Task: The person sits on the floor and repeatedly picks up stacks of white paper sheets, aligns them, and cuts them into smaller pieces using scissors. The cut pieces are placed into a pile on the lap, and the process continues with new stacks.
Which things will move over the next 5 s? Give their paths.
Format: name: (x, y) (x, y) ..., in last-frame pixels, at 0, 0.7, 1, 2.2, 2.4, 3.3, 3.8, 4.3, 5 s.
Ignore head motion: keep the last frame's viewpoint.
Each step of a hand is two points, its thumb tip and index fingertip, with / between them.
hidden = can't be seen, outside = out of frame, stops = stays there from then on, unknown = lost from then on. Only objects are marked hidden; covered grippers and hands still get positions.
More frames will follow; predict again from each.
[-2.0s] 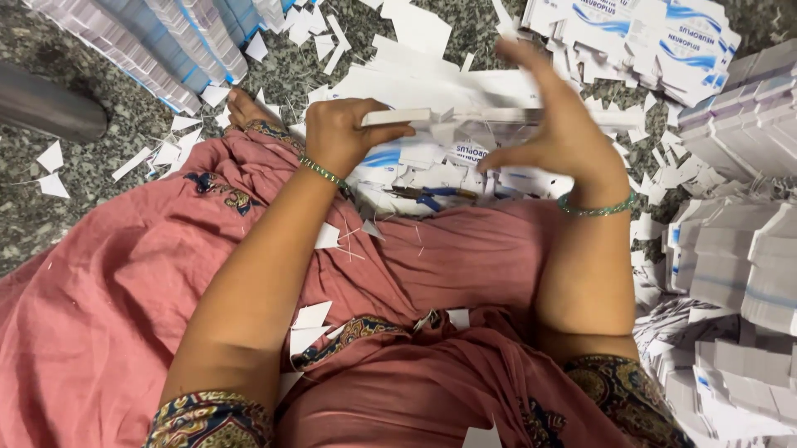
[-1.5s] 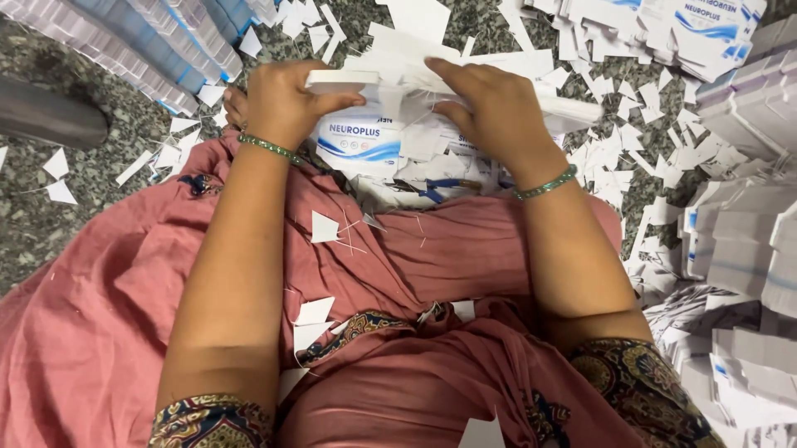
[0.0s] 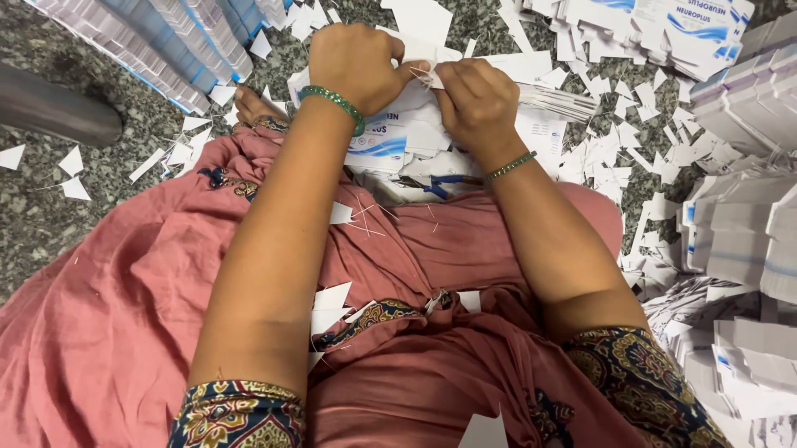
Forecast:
stack of printed carton blanks: (438, 85) (446, 69) (451, 68) (458, 83) (456, 85) (452, 95) (448, 98) stops
blue-handled pliers: (433, 185) (433, 185) (433, 185) (433, 185) (433, 185) (431, 176) (427, 174) (580, 144) (479, 95)
left hand: (427, 68)/(394, 65) (428, 69)/(396, 65) (428, 78)/(399, 73) (441, 102)/(407, 82) (437, 109)/(406, 86) (409, 100)/(399, 77) (404, 96)/(398, 69) (401, 98)/(393, 73) (406, 102)/(394, 75)
right hand: (439, 83)/(441, 68) (469, 53)/(461, 117) (448, 65)/(440, 100) (463, 117)/(472, 137) (460, 126)/(492, 140) (450, 185)/(454, 181) (453, 188)/(481, 186) (572, 216)/(572, 215) (528, 101)/(549, 80)

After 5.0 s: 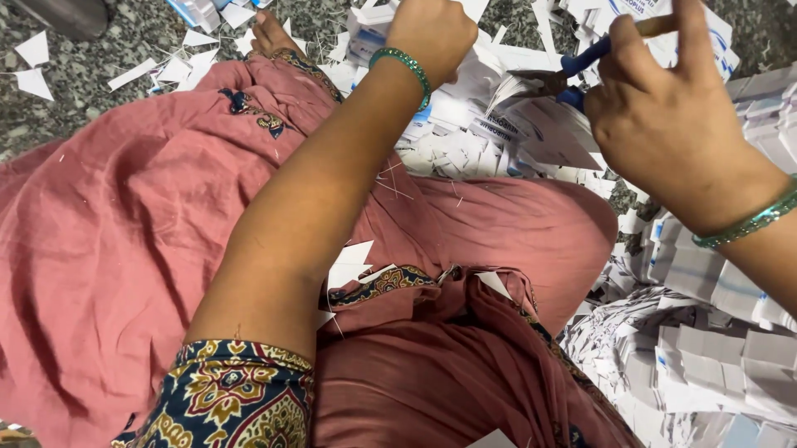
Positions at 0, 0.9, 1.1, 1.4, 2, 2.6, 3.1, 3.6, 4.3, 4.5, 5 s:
stack of printed carton blanks: (492, 85) (489, 80) (488, 72) (489, 77) (491, 55) (493, 82) (496, 77) (487, 63) (497, 71) (490, 67) (491, 68)
blue-handled pliers: (567, 80) (647, 118) (623, 125) (618, 102) (684, 126) (599, 128) (542, 188) (480, 160) stops
left hand: (450, 75)/(447, 44) (445, 58)/(448, 46) (444, 47)/(442, 34) (446, 74)/(440, 44) (441, 69)/(436, 39) (443, 72)/(437, 43) (445, 72)/(440, 40) (445, 73)/(437, 44) (448, 79)/(441, 45) (442, 86)/(439, 42) (503, 73)/(499, 76)
right hand: (599, 102)/(624, 86) (582, 201)/(587, 192) (640, 186)/(639, 172) (660, 157)/(655, 150) (655, 182)/(646, 165) (632, 155)/(627, 158) (575, 214)/(568, 206) (579, 64)/(578, 65) (539, 105)/(601, 57) (496, 103)/(533, 70) (528, 101)/(547, 62)

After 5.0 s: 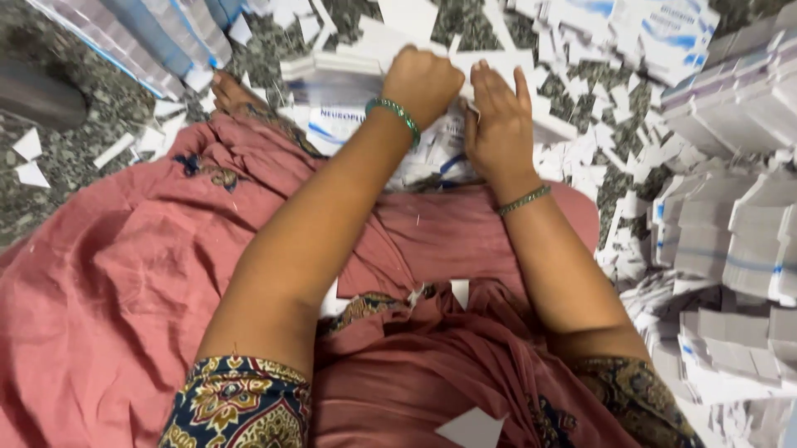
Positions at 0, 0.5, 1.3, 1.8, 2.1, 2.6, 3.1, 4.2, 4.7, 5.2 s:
stack of printed carton blanks: (430, 85) (349, 83) (285, 103) (286, 98) (283, 109) (288, 108) (298, 105) (272, 118) (276, 122) (287, 109)
left hand: (445, 86)/(441, 89) (359, 93)/(347, 76) (417, 104)/(391, 87) (395, 103)/(372, 93) (395, 98)/(398, 79) (401, 113)/(395, 96) (397, 104)/(390, 93) (385, 129)/(371, 103) (394, 102)/(388, 91) (398, 107)/(377, 100)
right hand: (469, 108)/(477, 70) (530, 102)/(601, 59) (421, 114)/(424, 86) (403, 134)/(400, 118) (400, 120)/(413, 82) (409, 120)/(411, 100) (417, 102)/(423, 94) (407, 122)/(399, 105) (410, 121)/(408, 107) (413, 111)/(425, 92)

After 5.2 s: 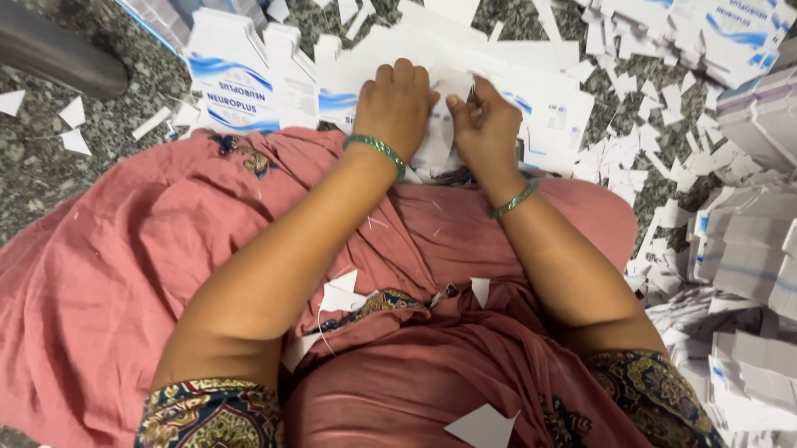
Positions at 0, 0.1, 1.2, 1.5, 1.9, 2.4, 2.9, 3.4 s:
stack of printed carton blanks: (324, 90) (329, 86) (329, 86) (327, 94) (299, 87) (304, 86) (300, 88) (297, 88)
left hand: (437, 93)/(416, 84) (438, 81)/(404, 75) (426, 58)/(402, 20) (387, 133)/(366, 70) (394, 150)/(387, 114) stops
right hand: (452, 98)/(466, 78) (448, 94)/(459, 74) (446, 107)/(444, 83) (448, 111)/(448, 96) (465, 96)/(479, 117) (470, 144)/(476, 156) (479, 112)/(492, 139) (467, 117)/(483, 138)

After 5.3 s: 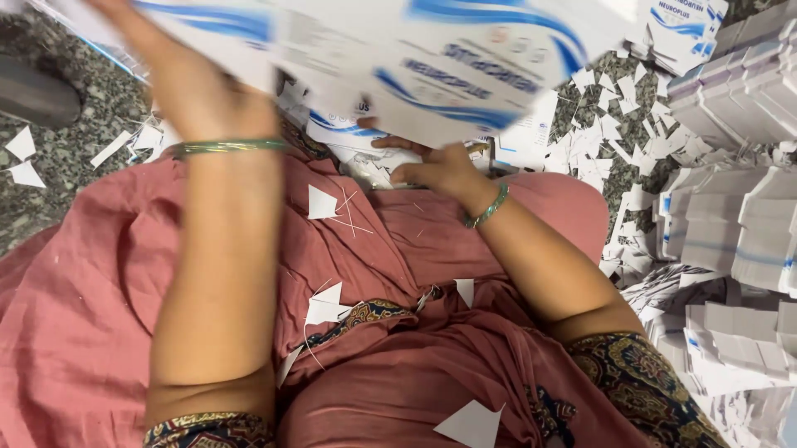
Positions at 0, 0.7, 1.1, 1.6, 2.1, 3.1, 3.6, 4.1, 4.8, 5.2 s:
stack of printed carton blanks: hidden (536, 4) (654, 6) (625, 20) stops
stack of printed carton sheets: hidden (436, 111) (436, 111) (436, 111) (436, 111) (437, 109) (439, 103) (439, 113) (472, 94) (455, 96)
right hand: (397, 171)/(391, 114) (572, 28)/(565, 26) (639, 10)/(617, 28) (543, 61)/(558, 65) (551, 77)/(553, 90) (551, 72)/(585, 71) (455, 92)/(491, 38) (438, 132)/(464, 70) (471, 108)/(511, 79) (434, 109)/(460, 68)

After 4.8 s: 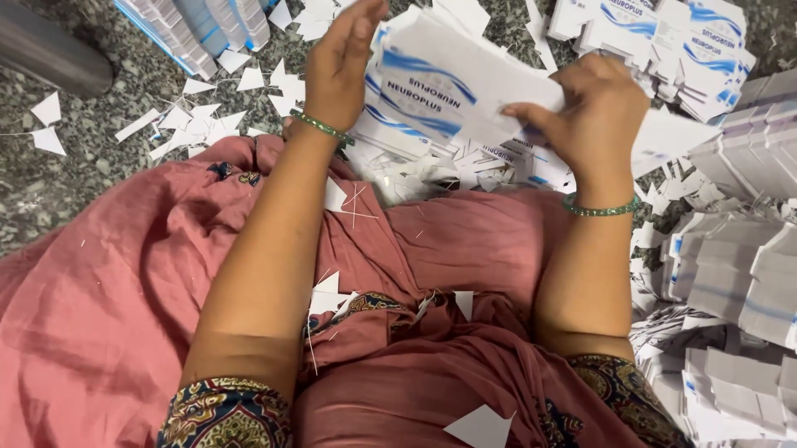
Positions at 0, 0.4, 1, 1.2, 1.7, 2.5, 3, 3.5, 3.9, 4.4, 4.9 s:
stack of printed carton sheets: (517, 100) (498, 100) (505, 110) (503, 112) (502, 126) (507, 123) (483, 146) (460, 114) (422, 123) (430, 128) (413, 138)
left hand: (361, 28)/(377, 8) (423, 104)/(401, 67) (428, 116)/(410, 87) (427, 119)/(411, 91) (426, 119)/(411, 96) (445, 102)/(422, 89) (440, 108)/(422, 102) (402, 93)/(374, 82) (355, 74)/(346, 74) (406, 109)/(403, 64) (410, 106)/(399, 96)
right hand: (503, 116)/(547, 92) (468, 111)/(499, 74) (446, 92)/(440, 78) (450, 94)/(443, 82) (497, 77)/(493, 82) (449, 114)/(455, 98) (675, 50)/(641, 48) (445, 133)/(473, 70) (431, 132)/(435, 115) (425, 132)/(445, 121) (426, 129)/(428, 123)

